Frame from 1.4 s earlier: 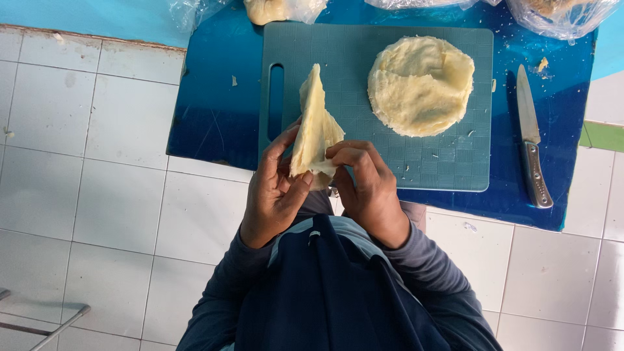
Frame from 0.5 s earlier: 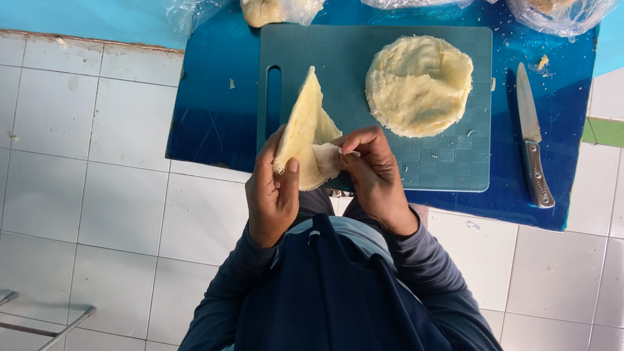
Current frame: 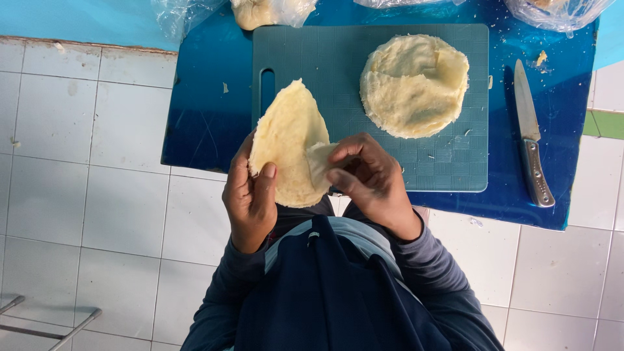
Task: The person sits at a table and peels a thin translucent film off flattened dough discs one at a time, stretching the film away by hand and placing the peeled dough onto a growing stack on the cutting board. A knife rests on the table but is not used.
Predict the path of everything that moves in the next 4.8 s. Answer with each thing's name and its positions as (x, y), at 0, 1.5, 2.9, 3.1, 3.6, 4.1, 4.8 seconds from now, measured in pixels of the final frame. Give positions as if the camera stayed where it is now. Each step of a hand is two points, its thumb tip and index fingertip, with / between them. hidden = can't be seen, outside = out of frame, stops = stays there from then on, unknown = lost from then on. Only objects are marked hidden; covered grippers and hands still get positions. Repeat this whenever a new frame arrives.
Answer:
stack of round dough wrappers: (288, 144) (268, 143) (272, 145) (273, 146) (286, 140) (306, 143) (331, 147)
small translucent dough scrap: (321, 162) (416, 98) (374, 64) (402, 65) hidden hidden hidden
left hand: (270, 166)/(256, 135) (236, 152)/(233, 127) (239, 150)/(237, 126) (241, 150)/(239, 126) (243, 150)/(251, 123) (293, 179)/(292, 137) (319, 181)/(314, 147)
right hand: (334, 175)/(336, 160) (440, 83)/(441, 57) (395, 51)/(398, 47) (427, 49)/(425, 45) (436, 58)/(430, 42) (303, 194)/(313, 168) (350, 180)/(351, 173)

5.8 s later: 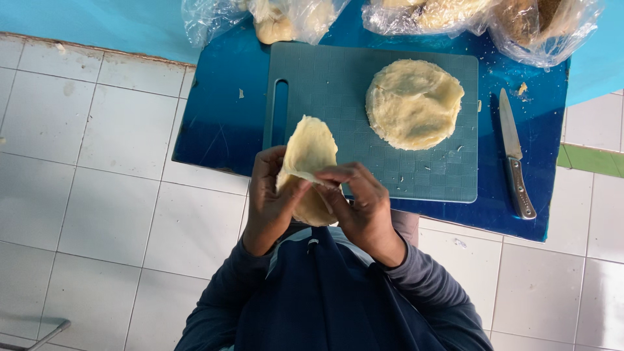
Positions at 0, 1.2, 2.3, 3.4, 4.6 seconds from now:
stack of round dough wrappers: (308, 168) (303, 152) (282, 149) (317, 135) (313, 143)
thin round dough sheet: (314, 178) (343, 134) (540, 137) (420, 100) (420, 100)
left hand: (304, 180)/(291, 151) (294, 148)/(286, 134) (245, 146)/(244, 133) (295, 161)/(298, 141) (285, 165)/(288, 152)
right hand: (327, 188)/(327, 174) (348, 134)/(350, 127) (588, 143)/(590, 118) (330, 178)/(334, 152) (311, 187)/(318, 171)

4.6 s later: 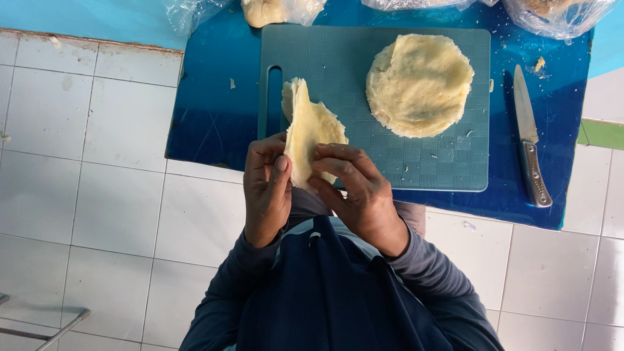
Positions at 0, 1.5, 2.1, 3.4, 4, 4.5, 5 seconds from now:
stack of round dough wrappers: (311, 135) (310, 128) (308, 130) (302, 152) (287, 171) (305, 134) (307, 149)
left hand: (282, 159)/(286, 144) (308, 172)/(290, 150) (306, 172)/(283, 149) (290, 174)/(277, 166) (295, 193)/(271, 144) (297, 168)/(276, 155) (303, 179)/(278, 153)
right hand: (310, 181)/(317, 164) (332, 157)/(328, 153) (312, 173)/(320, 148) (329, 164)/(332, 147) (307, 192)/(315, 180) (335, 170)/(343, 139) (322, 175)/(324, 159)

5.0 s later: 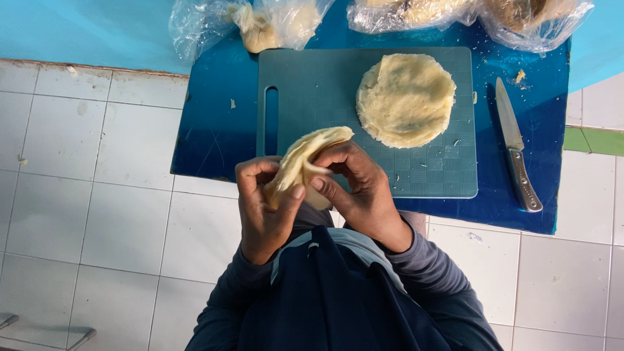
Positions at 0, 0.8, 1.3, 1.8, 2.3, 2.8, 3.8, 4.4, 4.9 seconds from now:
stack of round dough wrappers: (302, 161) (307, 166) (304, 166) (300, 166) (293, 177) (307, 180) (298, 178) (288, 175) (275, 180)
thin round dough sheet: (318, 179) (311, 185) (313, 181) (326, 175) (307, 190) (327, 192) (350, 176) (379, 177) (541, 111)
left hand: (299, 189)/(275, 166) (302, 183)/(287, 161) (292, 179)/(279, 165) (294, 182)/(276, 160) (281, 181)/(272, 167) (309, 187)/(289, 177) (275, 182)/(268, 168) (246, 168)/(248, 160) (240, 164)/(242, 158)
right hand: (316, 185)/(318, 169) (316, 186)/(308, 182) (324, 171)/(323, 177) (338, 159)/(336, 161) (323, 180)/(322, 168) (320, 186)/(327, 170) (372, 147)/(371, 149) (434, 148)/(432, 145) (584, 78)/(567, 83)

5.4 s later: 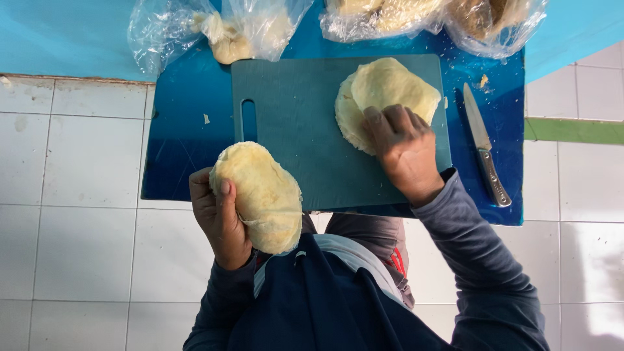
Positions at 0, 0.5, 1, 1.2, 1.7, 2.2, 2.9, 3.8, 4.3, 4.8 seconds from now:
stack of round dough wrappers: (258, 197) (259, 196) (272, 186) (270, 186) (281, 188) (296, 190) (285, 197) (281, 200) (275, 204) (270, 204)
thin round dough sheet: (394, 96) (384, 102) stops
torn translucent dough sheet: hidden hidden (293, 211) (288, 215) (298, 189) (326, 182) (324, 189) (313, 194) (309, 185) (307, 193)
left hand: (225, 183)/(221, 177) (226, 185)/(222, 177) (246, 174)/(244, 162) (262, 201)/(250, 152) (277, 197)/(270, 166) (285, 198)/(277, 175) (274, 195)/(271, 178) (279, 203)/(271, 173) (259, 193)/(267, 180) (242, 195)/(247, 191)
right hand: (367, 125)/(368, 112) (349, 136)/(350, 121) (319, 232)/(321, 190) (294, 226)/(302, 204) (323, 197)/(324, 174) (324, 181)/(336, 174) (308, 187)/(315, 178) (300, 203)/(308, 175) (305, 178)/(309, 169) (308, 178)/(311, 174)

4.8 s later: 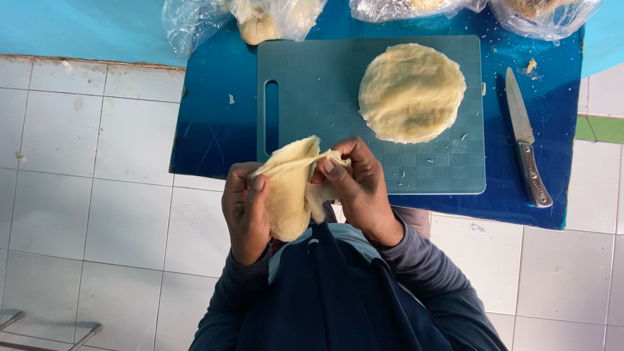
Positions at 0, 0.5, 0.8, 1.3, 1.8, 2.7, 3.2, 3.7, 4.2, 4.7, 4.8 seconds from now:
stack of round dough wrappers: (288, 188) (286, 179) (306, 189) (304, 146) (306, 173) (295, 191) (295, 190) (280, 190) (274, 210) (258, 223) (242, 235)
torn translucent dough sheet: (325, 179) (324, 184) (348, 180) (332, 141) (342, 151) (329, 176) (334, 175) (334, 183) (337, 204) (357, 202) (378, 196)
left hand: (260, 177)/(266, 174) (247, 161)/(258, 158) (275, 146)/(313, 147) (335, 212)/(314, 165) (302, 185)/(296, 167) (285, 188)/(295, 179) (284, 185)/(291, 182) (260, 182)/(273, 170) (242, 190)/(265, 174) (216, 195)/(254, 178) (214, 196)/(252, 177)
right hand: (326, 164)/(330, 161) (309, 217)/(315, 170) (341, 203)/(343, 181) (331, 148)/(327, 135) (344, 140)/(341, 133) (317, 221)/(315, 178) (321, 194)/(324, 183) (324, 216)/(323, 166) (351, 208)/(354, 183) (382, 198)/(393, 173) (393, 192)/(408, 169)

